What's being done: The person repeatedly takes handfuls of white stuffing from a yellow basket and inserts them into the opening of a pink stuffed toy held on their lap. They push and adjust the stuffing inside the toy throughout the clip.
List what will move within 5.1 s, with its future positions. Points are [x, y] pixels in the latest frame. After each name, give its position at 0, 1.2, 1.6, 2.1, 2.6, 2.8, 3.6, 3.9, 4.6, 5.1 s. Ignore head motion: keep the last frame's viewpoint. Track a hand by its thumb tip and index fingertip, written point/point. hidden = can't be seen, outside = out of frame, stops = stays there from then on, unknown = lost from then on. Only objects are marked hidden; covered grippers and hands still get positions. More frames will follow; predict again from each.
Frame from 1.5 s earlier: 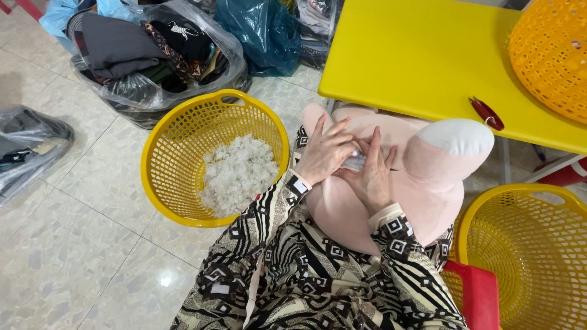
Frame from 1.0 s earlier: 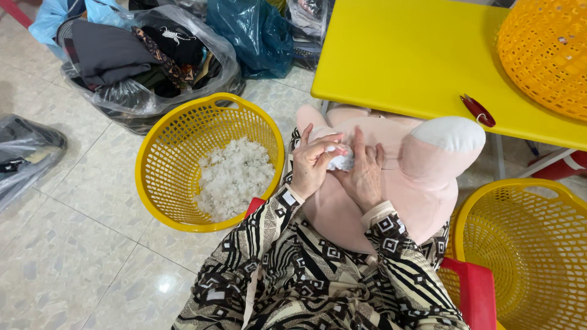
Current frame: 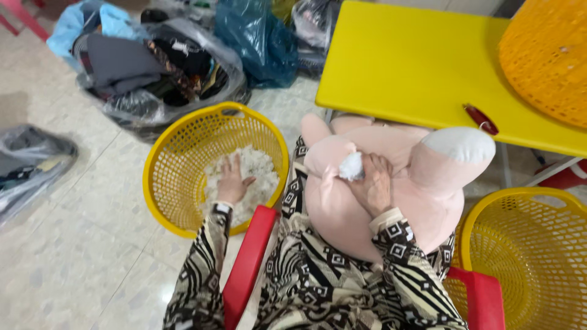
tuft of white stuffing: hidden [341, 165] [258, 148] hidden hidden hidden hidden hidden hidden hidden
left hand: [256, 165]/[238, 141] [328, 162]/[334, 166] [252, 144]/[261, 140] [292, 154]/[298, 145] [341, 143]/[340, 143] [344, 138]/[341, 136] [350, 161]/[355, 146] [347, 140]/[348, 135] [344, 149]/[350, 141] [369, 161]/[354, 140]
right hand: [337, 173]/[356, 151] [330, 163]/[336, 154] [335, 160]/[344, 151] [339, 182]/[376, 152] [349, 214]/[355, 208] [354, 217]/[361, 214] [386, 150]/[386, 147] [395, 139]/[393, 136] [398, 128]/[392, 130] [394, 130]/[396, 136]

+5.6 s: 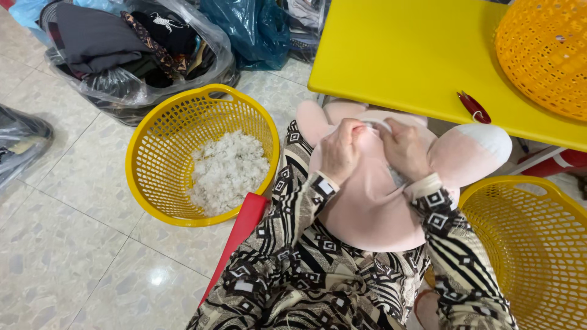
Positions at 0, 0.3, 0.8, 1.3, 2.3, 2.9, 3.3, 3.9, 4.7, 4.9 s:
pink stuffed toy: [387, 179] [385, 172] [385, 174] [387, 178] [388, 173] [384, 174] [379, 172] stops
tuft of white stuffing: hidden hidden hidden hidden hidden hidden hidden hidden [397, 165] [279, 154]
left hand: [356, 127]/[354, 126] [312, 137]/[311, 137] [340, 119]/[328, 97] [332, 134]/[333, 130] [376, 200]/[378, 138] [369, 177]/[378, 154] [358, 185]/[365, 153] [366, 195]/[366, 139] [368, 193]/[373, 148] [377, 185]/[375, 138]
right hand: [381, 124]/[381, 127] [384, 145]/[405, 125] [366, 195]/[376, 189] [365, 214]/[363, 204] [390, 184]/[396, 171] [386, 175]/[387, 171] [383, 164]/[375, 152] [378, 179]/[384, 161] [401, 166]/[402, 161] [298, 156]/[284, 134]

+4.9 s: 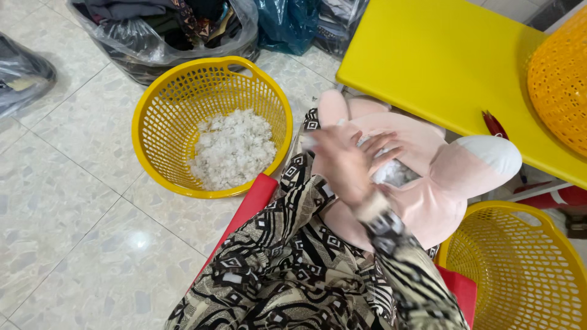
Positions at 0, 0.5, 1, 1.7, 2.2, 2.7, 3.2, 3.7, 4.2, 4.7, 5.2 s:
pink stuffed toy: [396, 179] [395, 175] [406, 180] [410, 187] [406, 185] [406, 182] [404, 181] [399, 178] [401, 181] [403, 185] [404, 179]
left hand: [395, 189]/[402, 141] [388, 166]/[399, 141] [376, 141]/[397, 136] [267, 149]/[238, 111] [386, 197]/[417, 136] [393, 186]/[406, 152] [392, 192]/[399, 135] [386, 187]/[387, 128] [391, 181]/[404, 149] [391, 192]/[385, 127] [366, 158]/[369, 114]
right hand: [324, 147]/[316, 122] [388, 155]/[412, 131] [362, 166]/[374, 153] [368, 173]/[403, 148] [384, 172]/[397, 156] [414, 175]/[411, 172] [297, 148]/[297, 135] [367, 153]/[373, 139] [403, 173]/[404, 166] [286, 147]/[280, 129] [356, 164]/[403, 122]

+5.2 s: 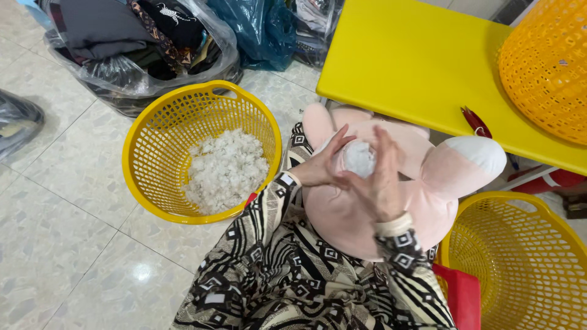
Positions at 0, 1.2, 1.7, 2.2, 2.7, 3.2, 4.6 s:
left hand: [350, 167]/[346, 125] [344, 133]/[351, 132] [255, 144]/[239, 127] [370, 186]/[365, 121] [379, 179]/[382, 155] [380, 183]/[375, 147] [375, 175]/[375, 155]
right hand: [338, 174]/[374, 130] [355, 164]/[356, 150] [357, 167]/[366, 154] [372, 168]/[383, 143] [379, 163]/[383, 161] [336, 162]/[330, 153] [406, 163]/[406, 162]

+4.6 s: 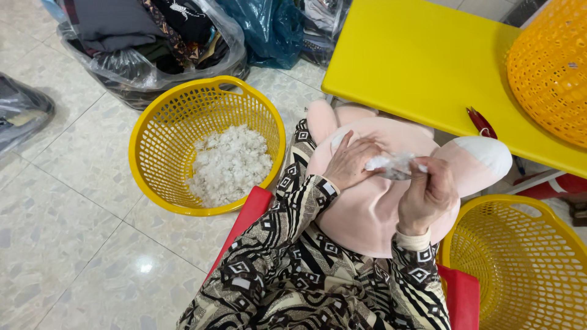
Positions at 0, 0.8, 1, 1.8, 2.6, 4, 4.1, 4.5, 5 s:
left hand: [378, 173]/[379, 153] [349, 142]/[360, 131] [346, 137]/[355, 132] [239, 164]/[202, 142] [362, 162]/[371, 150] [378, 182]/[385, 151] [375, 175]/[380, 155] [382, 174]/[369, 135] [376, 187]/[358, 132]
right hand: [412, 161]/[412, 160] [346, 166]/[381, 116] [347, 160]/[375, 121] [353, 168]/[387, 133] [357, 167]/[389, 135] [384, 164]/[385, 158] [388, 163]/[388, 160] [314, 165]/[302, 155] [287, 167]/[282, 150]

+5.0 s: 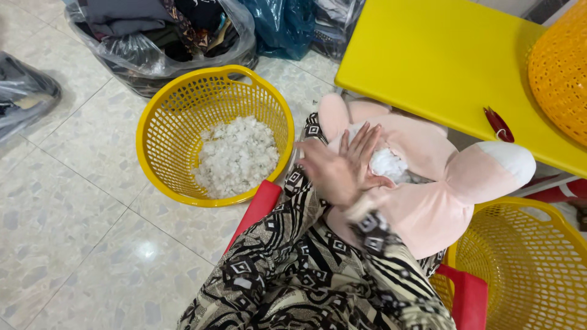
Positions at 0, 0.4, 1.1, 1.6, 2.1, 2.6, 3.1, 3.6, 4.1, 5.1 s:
pink stuffed toy: [404, 182] [402, 182] [403, 184] [407, 186] [407, 187] [406, 183] [407, 179] [407, 185] [408, 186] [409, 193]
left hand: [391, 188]/[377, 131] [390, 183]/[382, 135] [388, 176]/[385, 151] [394, 180]/[384, 144] [393, 185]/[393, 135] [388, 169]/[391, 159] [393, 173]/[386, 133] [367, 149]/[369, 142] [368, 152]/[378, 150] [317, 135]/[302, 100]
right hand: [302, 163]/[299, 146] [377, 156]/[387, 141] [396, 149]/[395, 147] [279, 169]/[270, 143] [386, 163]/[390, 153] [395, 161]/[396, 154] [269, 157]/[264, 120] [364, 168]/[406, 126] [368, 163]/[402, 131] [377, 165]/[384, 154]

